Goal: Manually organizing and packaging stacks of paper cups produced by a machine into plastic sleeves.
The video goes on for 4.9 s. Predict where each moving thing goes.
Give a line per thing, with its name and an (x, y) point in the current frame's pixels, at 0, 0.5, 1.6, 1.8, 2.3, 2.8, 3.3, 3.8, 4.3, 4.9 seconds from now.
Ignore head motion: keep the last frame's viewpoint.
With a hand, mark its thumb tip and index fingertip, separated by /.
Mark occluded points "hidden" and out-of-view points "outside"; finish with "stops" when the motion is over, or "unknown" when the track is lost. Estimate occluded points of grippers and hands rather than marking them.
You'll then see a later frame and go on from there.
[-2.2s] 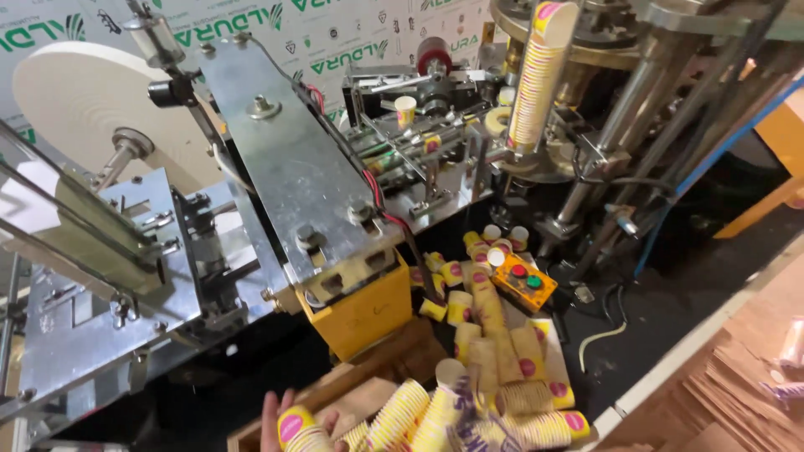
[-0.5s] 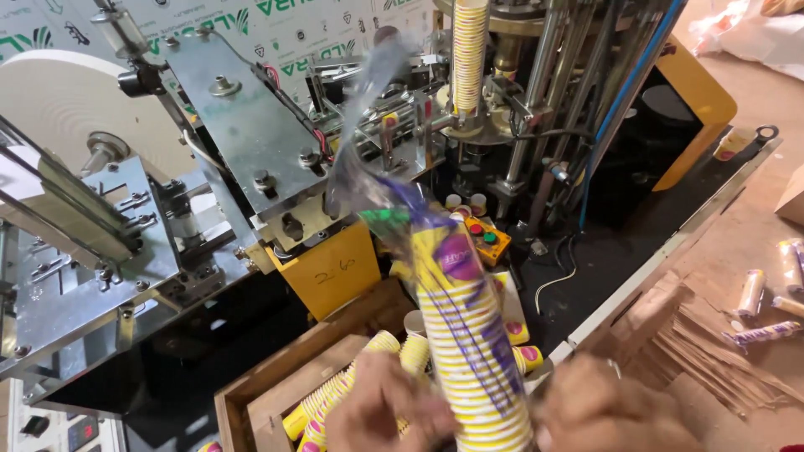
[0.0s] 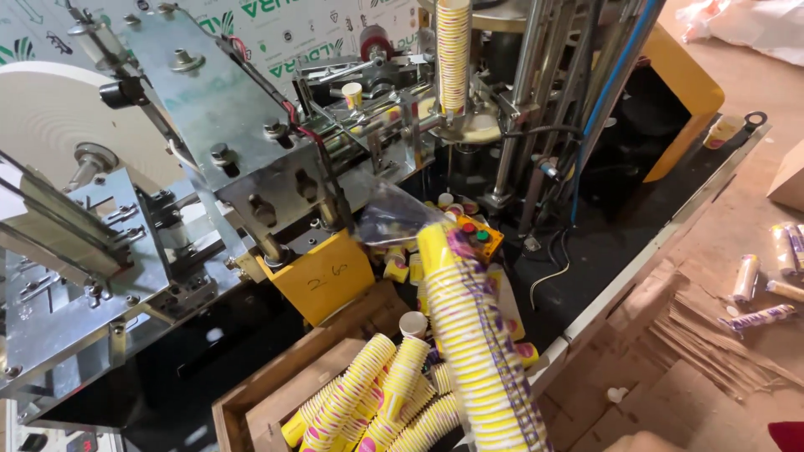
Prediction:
stack of yellow paper cups: (485, 373) (502, 392) (437, 376) (428, 369) (432, 382) (443, 410) outside (383, 398) (415, 419) (416, 432)
clear plastic sleeve with purple print: (475, 349) (502, 389) (453, 347) (444, 350) (441, 372) (447, 407) (407, 451) (389, 398) (415, 416) (416, 432)

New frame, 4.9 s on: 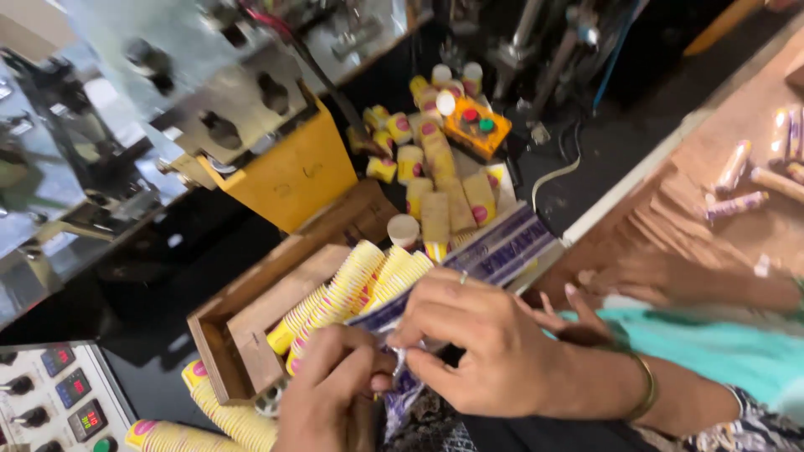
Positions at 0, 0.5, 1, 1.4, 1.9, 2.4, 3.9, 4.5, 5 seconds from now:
stack of yellow paper cups: (402, 377) (391, 354) (502, 285) (708, 296) (682, 299) hidden hidden hidden hidden
clear plastic sleeve with purple print: (402, 377) (391, 354) (495, 296) (708, 296) (682, 299) hidden hidden hidden hidden
long stack of yellow paper cups: (337, 299) (337, 299) (337, 299) (337, 299) (337, 299) (316, 299) (230, 290) (244, 286) (243, 288)
short stack of yellow paper cups: (389, 276) (389, 276) (389, 276) (389, 276) (389, 276) (376, 269) (333, 265) (318, 243) (338, 234)
left hand: (379, 366)/(376, 358) (343, 301)/(356, 300) (480, 313)/(487, 283) (481, 312)/(485, 304) (336, 338)/(329, 314) (290, 375)/(271, 340) (295, 299)/(278, 267) (303, 264)/(285, 241) (322, 252)/(301, 230)
right hand: (406, 355)/(408, 343) (420, 330)/(435, 318) (612, 310)/(590, 250) (718, 319)/(724, 286) (701, 268)/(690, 244) (373, 237)/(370, 219) (343, 253)/(346, 246) (330, 245)/(311, 224) (351, 237)/(349, 224)

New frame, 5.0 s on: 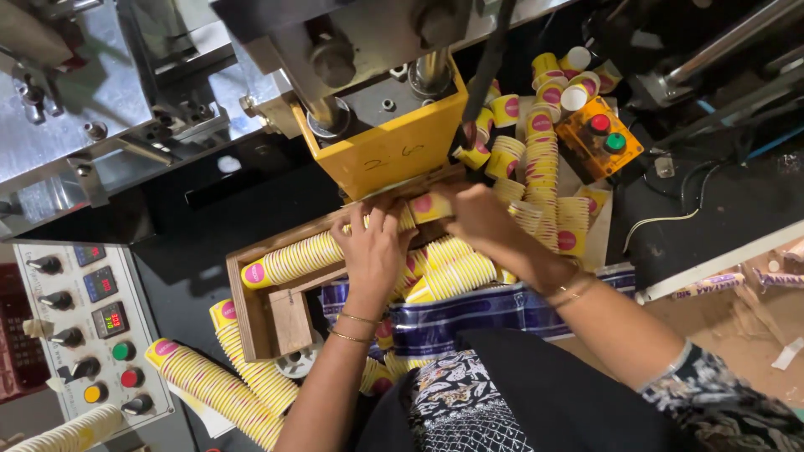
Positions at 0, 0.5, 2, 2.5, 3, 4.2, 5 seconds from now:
long stack of yellow paper cups: (320, 249) (336, 234) (336, 234) (330, 244) (331, 235) stops
short stack of yellow paper cups: (427, 207) (386, 269) (327, 311) stops
yellow paper cup: hidden hidden hidden hidden (394, 251) (287, 277) (287, 277)
flat purple printed plastic sleeve: (502, 316) (502, 316) (502, 316) (502, 316) (502, 316) (465, 283) (445, 300)
left hand: (413, 233)/(400, 202) (401, 292)/(386, 239) (440, 310)/(434, 274) (421, 221)/(410, 206) (404, 274)/(381, 228) (428, 331)/(434, 305) (450, 342)/(409, 272)
right hand: (446, 223)/(448, 205) (414, 276)/(400, 235) (531, 294)/(543, 277) (425, 204)/(425, 201) (453, 258)/(450, 231) (596, 247)/(598, 239) (489, 366)/(504, 329)

